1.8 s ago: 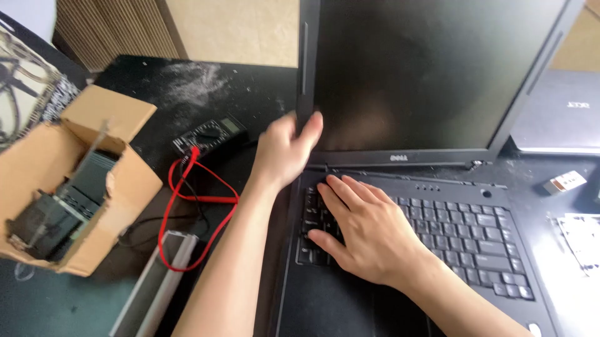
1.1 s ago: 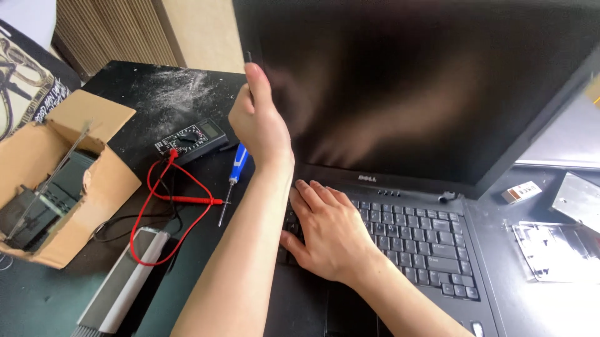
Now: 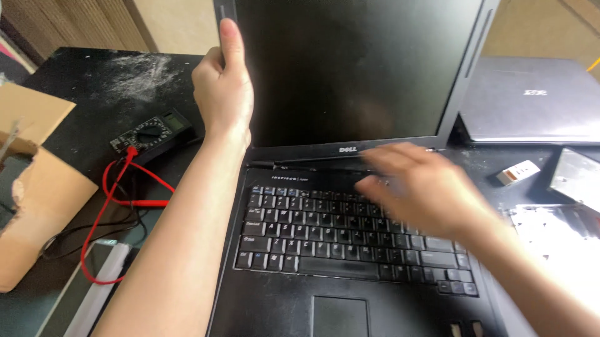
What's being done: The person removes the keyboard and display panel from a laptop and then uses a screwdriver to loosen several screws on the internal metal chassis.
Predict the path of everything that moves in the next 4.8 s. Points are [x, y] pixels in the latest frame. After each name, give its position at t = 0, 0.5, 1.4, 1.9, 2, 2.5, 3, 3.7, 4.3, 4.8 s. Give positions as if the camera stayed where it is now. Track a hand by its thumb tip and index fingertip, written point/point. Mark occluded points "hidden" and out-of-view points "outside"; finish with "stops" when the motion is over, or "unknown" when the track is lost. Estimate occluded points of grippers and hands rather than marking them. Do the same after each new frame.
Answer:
Dell laptop display panel: [352, 67] [354, 67] [366, 49] [352, 53] [350, 53] [344, 55] [365, 32] [335, 39] [314, 54] [336, 52]
black laptop base: [352, 257] [353, 250] [372, 243] [369, 241] [369, 243] [362, 257] [363, 267] [360, 261] [353, 260] [353, 260]
left hand: [226, 23]/[225, 81] [237, 93]/[262, 99] [264, 105]/[269, 115] [258, 102]/[253, 120] [259, 105]/[258, 119] [241, 83]/[241, 112] [217, 56]/[235, 86] [228, 75]/[234, 110] [222, 98]/[225, 132] [226, 99]/[232, 130]
right hand: [363, 183]/[367, 151] [433, 164]/[457, 199] [445, 190]/[475, 174] [444, 181]/[464, 172] [444, 180]/[461, 171] [450, 187]/[474, 173] [456, 196]/[452, 174] [444, 195]/[446, 192] [423, 203]/[434, 169] [423, 194]/[441, 166]

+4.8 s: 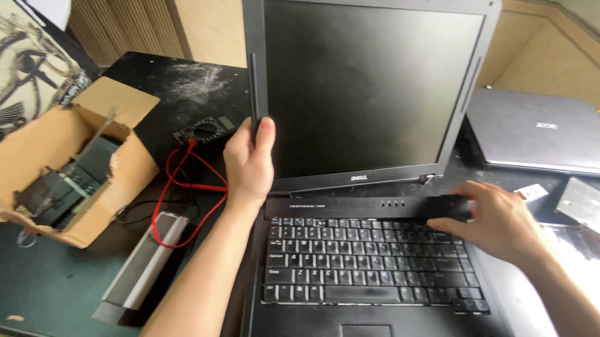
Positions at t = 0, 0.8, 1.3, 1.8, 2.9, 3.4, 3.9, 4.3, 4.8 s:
Dell laptop display panel: [366, 89] [363, 94] [386, 96] [378, 103] [378, 107] [361, 113] [358, 110] [354, 110] [361, 103]
black laptop keyboard: [367, 262] [367, 262] [367, 262] [367, 262] [370, 266] [376, 271] [502, 289] [527, 284] [518, 269]
black Inspiron hinge cover strip: [367, 206] [380, 207] [378, 211] [368, 214] stops
left hand: [266, 120]/[265, 146] [267, 125]/[266, 151] [268, 129]/[268, 154] [266, 132]/[266, 156] [275, 126]/[274, 151] [270, 122]/[269, 147] [269, 127]/[269, 146] [266, 124]/[268, 146] [274, 125]/[278, 140]
right hand: [433, 222]/[451, 197] [447, 223]/[462, 188] [445, 230]/[462, 205] [426, 234]/[428, 209] [336, 230]/[365, 223] [356, 257]/[392, 254] [501, 237]/[522, 263] [517, 249]/[533, 217] [326, 226]/[329, 201]

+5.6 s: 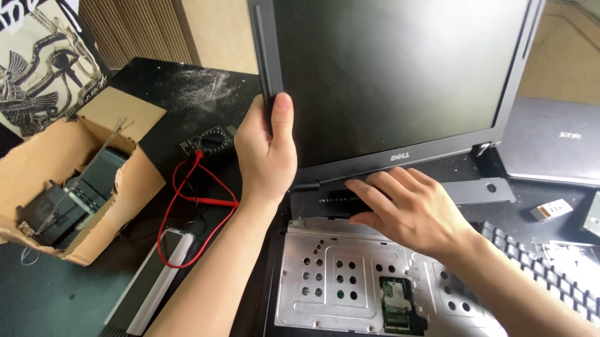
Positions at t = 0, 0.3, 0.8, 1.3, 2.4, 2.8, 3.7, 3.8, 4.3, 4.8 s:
Dell laptop display panel: [396, 70] [430, 56] [414, 89] [427, 111] [429, 145] [370, 107] [314, 95] [314, 95] [315, 112] [328, 139]
black laptop keyboard: [544, 271] [544, 271] [544, 271] [544, 271] [544, 271] [544, 271] outside outside [586, 134] [590, 143]
black Inspiron hinge cover strip: [403, 197] [444, 206] [477, 222] [494, 216] [491, 178] [560, 279] outside outside [572, 143] [594, 157]
left hand: [281, 99]/[287, 122] [283, 84]/[288, 121] [305, 111]/[316, 138] [301, 136]/[310, 146] [323, 149]/[336, 150] [286, 136]/[295, 142] [224, 140]/[249, 129] [224, 143]/[252, 132] [234, 150]/[256, 141] [264, 130]/[279, 124]
right hand: [350, 217]/[353, 184] [392, 237]/[395, 201] [441, 236]/[415, 215] [469, 213]/[457, 204] [529, 205]/[511, 202] [505, 311]/[524, 237] outside outside [567, 167]/[549, 104] [546, 134]/[537, 87]

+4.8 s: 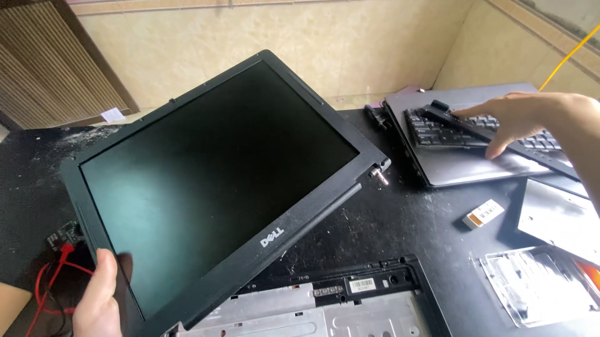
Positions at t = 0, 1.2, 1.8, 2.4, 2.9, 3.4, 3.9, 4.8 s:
Dell laptop display panel: [220, 187] [283, 121] [292, 118] [309, 114] [310, 104] [299, 110] [304, 116] [311, 112]
black laptop keyboard: [492, 131] [479, 111] stops
black Inspiron hinge cover strip: [502, 142] [490, 124] stops
left hand: [123, 203]/[155, 185] [212, 198]/[202, 166] [216, 201]/[200, 170] [220, 201]/[208, 170] [210, 195]/[211, 173] [203, 179]/[218, 194] [218, 193]/[222, 208] [211, 177]/[222, 215]
right hand: [455, 126]/[437, 78] [392, 146]/[386, 158] [372, 169]/[379, 167] [380, 163]/[391, 175] [396, 138]/[413, 152] [385, 145]/[388, 173] [391, 144]/[388, 173] [391, 137]/[406, 170]

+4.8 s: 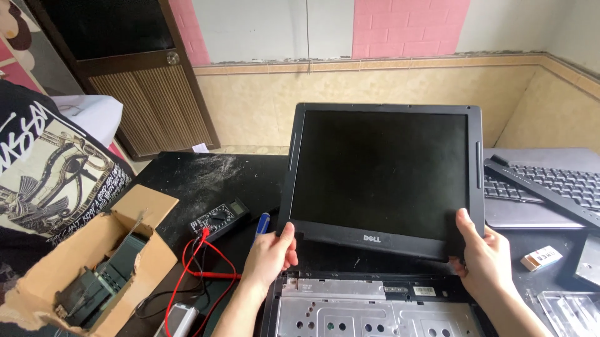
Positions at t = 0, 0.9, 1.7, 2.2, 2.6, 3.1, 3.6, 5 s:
Dell laptop display panel: [382, 178] [387, 176] [363, 199] [355, 214] [356, 217] [357, 220] [365, 212] [347, 215]
black laptop base: [375, 311] [375, 311] [375, 311] [375, 311] [375, 311] [375, 311] [375, 311] outside
left hand: [291, 223]/[295, 258] [293, 229]/[298, 247] [285, 221]/[288, 242] [284, 235]/[294, 230] [285, 239]/[294, 230] [287, 233]/[271, 220] [305, 235]/[291, 214] [311, 304]/[309, 271]
right hand: [459, 208]/[474, 242] [463, 220]/[471, 238] [436, 225]/[469, 226] [439, 234]/[441, 239] [444, 244]/[458, 237] [438, 242]/[451, 252] [449, 237]/[463, 238] [433, 321]/[425, 263]

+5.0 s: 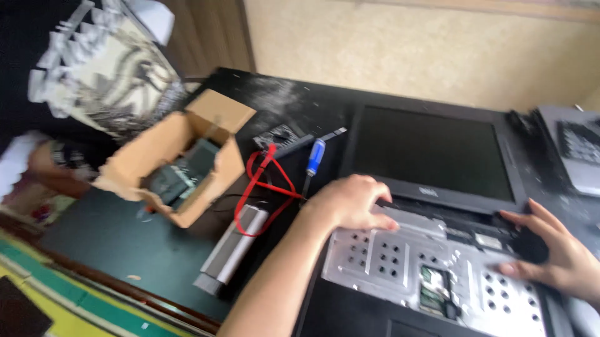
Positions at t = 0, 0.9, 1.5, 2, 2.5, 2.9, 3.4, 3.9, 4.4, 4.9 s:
black laptop base: [431, 286] [456, 281] [469, 281] [461, 290] [474, 285] stops
blue-handled screwdriver: [312, 168] [312, 168] [312, 168] [312, 168] [311, 164] [347, 158] [368, 213] [362, 226] [336, 210] [339, 202]
left hand: [396, 229]/[388, 200] [408, 223]/[398, 200] [412, 224]/[408, 198] [389, 178]/[387, 169] [324, 165]/[323, 142] [370, 161]/[364, 91] [390, 208]/[424, 177] [391, 220]/[428, 191] [384, 220]/[382, 177] [406, 190]/[387, 173]
right hand: [505, 270]/[507, 216] [507, 256]/[524, 240] [524, 250]/[531, 228] [530, 251]/[540, 225] [389, 221]/[394, 199] [389, 214]/[391, 201] [391, 208]/[404, 215] [382, 210]/[404, 209] [379, 207]/[418, 218] [410, 190]/[425, 167]

